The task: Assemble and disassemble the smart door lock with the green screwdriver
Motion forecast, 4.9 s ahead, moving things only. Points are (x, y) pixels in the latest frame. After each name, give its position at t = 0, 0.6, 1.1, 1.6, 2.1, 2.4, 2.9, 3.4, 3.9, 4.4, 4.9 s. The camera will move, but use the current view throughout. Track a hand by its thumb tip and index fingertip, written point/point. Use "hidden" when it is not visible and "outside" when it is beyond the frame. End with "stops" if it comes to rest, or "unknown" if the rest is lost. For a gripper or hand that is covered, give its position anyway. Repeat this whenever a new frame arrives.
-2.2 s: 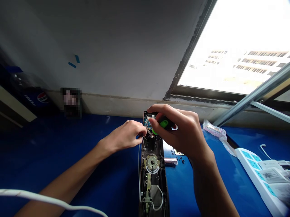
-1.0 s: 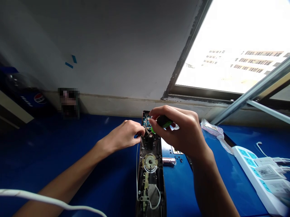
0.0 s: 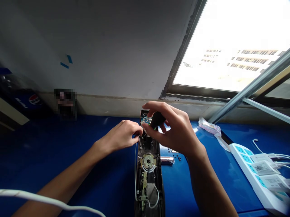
green and black screwdriver: (156, 121) (157, 120) (156, 120) (158, 119) (174, 114) (191, 115) (200, 126) (208, 125) (200, 124) (184, 109) (175, 110)
left hand: (137, 135)/(139, 139) (135, 137)/(140, 138) (136, 135)/(140, 137) (137, 135)/(141, 138) (144, 135)/(143, 138) (148, 140)/(150, 141) (171, 141)/(173, 145) (168, 143)/(170, 148) (168, 140)/(169, 143) (149, 132)/(151, 130) (154, 139)/(155, 131)
right hand: (152, 123)/(143, 108) (154, 126)/(143, 105) (150, 124)/(145, 109) (159, 124)/(148, 109) (170, 121)/(167, 103) (187, 120)/(181, 103) (197, 129)/(186, 115) (205, 128)/(194, 115) (197, 129)/(185, 115) (179, 118)/(177, 95) (172, 115)/(165, 101)

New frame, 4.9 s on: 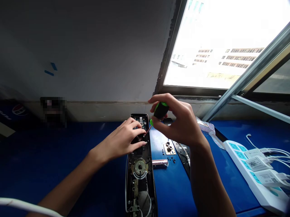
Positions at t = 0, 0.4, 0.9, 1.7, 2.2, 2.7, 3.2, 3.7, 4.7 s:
green and black screwdriver: (159, 113) (167, 111) (169, 109) (164, 110) (156, 111) (156, 112) (154, 113) (154, 114) (160, 117)
left hand: (145, 143)/(146, 135) (146, 142)/(147, 137) (145, 136)/(150, 137) (146, 140)/(149, 137) (142, 142)/(146, 135) (146, 144)/(148, 142) (144, 144)/(141, 124) (144, 143)/(142, 122) (143, 144)/(143, 127)
right hand: (157, 119)/(149, 105) (165, 117)/(158, 103) (166, 115)/(160, 101) (162, 116)/(155, 104) (153, 114)/(147, 101) (149, 115)/(147, 103) (142, 118)/(144, 105) (144, 119)/(146, 108) (156, 118)/(151, 110)

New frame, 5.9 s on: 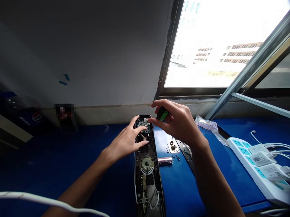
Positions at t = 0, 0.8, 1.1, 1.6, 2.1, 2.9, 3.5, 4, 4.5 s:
green and black screwdriver: (161, 116) (164, 117) (163, 116) (162, 115) (172, 111) (185, 119) (196, 121) (194, 122) (179, 112)
left hand: (147, 142)/(147, 130) (146, 137)/(148, 130) (145, 135)/(148, 133) (145, 135)/(148, 132) (149, 135)/(151, 129) (165, 140)/(163, 143) (165, 142)/(167, 147) (165, 143)/(168, 148) (144, 131)/(147, 129)
right hand: (155, 119)/(151, 108) (158, 119)/(152, 107) (157, 119)/(152, 107) (161, 119)/(152, 104) (169, 114)/(165, 103) (181, 124)/(174, 112) (193, 126)/(186, 114) (192, 126)/(183, 115) (175, 117)/(175, 97)

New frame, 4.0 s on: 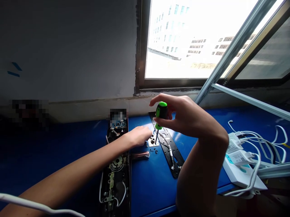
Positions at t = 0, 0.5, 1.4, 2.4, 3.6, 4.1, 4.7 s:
green and black screwdriver: (160, 116) (132, 106) (92, 108) (96, 111) (102, 111) stops
left hand: (142, 138)/(144, 143) (113, 127)/(117, 125) (105, 138)/(110, 129) (106, 137)/(109, 124) (108, 138)/(108, 129) stops
right hand: (159, 120)/(151, 108) (129, 111)/(126, 87) (92, 112)/(86, 98) (90, 116)/(86, 104) (101, 115)/(84, 97) (95, 113)/(89, 103) (95, 116)/(88, 104)

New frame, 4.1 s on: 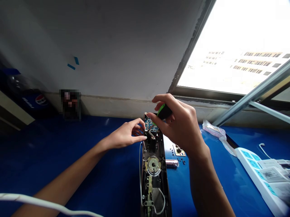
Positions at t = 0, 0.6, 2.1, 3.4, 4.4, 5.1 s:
green and black screwdriver: (163, 113) (162, 114) (163, 112) (201, 108) (216, 124) (221, 125)
left hand: (147, 138)/(145, 130) (148, 138)/(146, 130) (147, 138)/(145, 131) (152, 142)/(154, 142) (172, 144)/(176, 148) (170, 141)/(172, 144)
right hand: (155, 114)/(152, 104) (154, 117)/(152, 105) (155, 116)/(153, 101) (192, 114)/(193, 91) (213, 130)/(201, 111) (217, 131)/(205, 112)

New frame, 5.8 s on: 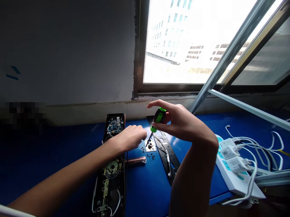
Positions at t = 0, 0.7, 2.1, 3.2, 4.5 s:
green and black screwdriver: (158, 119) (130, 116) (137, 145) (126, 155) hidden
small black lock module: (109, 150) (109, 150) (109, 150) (108, 150) (154, 161)
left hand: (137, 140)/(140, 144) (111, 142)/(116, 135) (115, 143)/(119, 142) (103, 138)/(110, 140) (142, 154)/(143, 157)
right hand: (155, 125)/(147, 110) (124, 120)/(129, 114) (130, 144)/(132, 141) (120, 143)/(122, 147) (159, 158)/(159, 161)

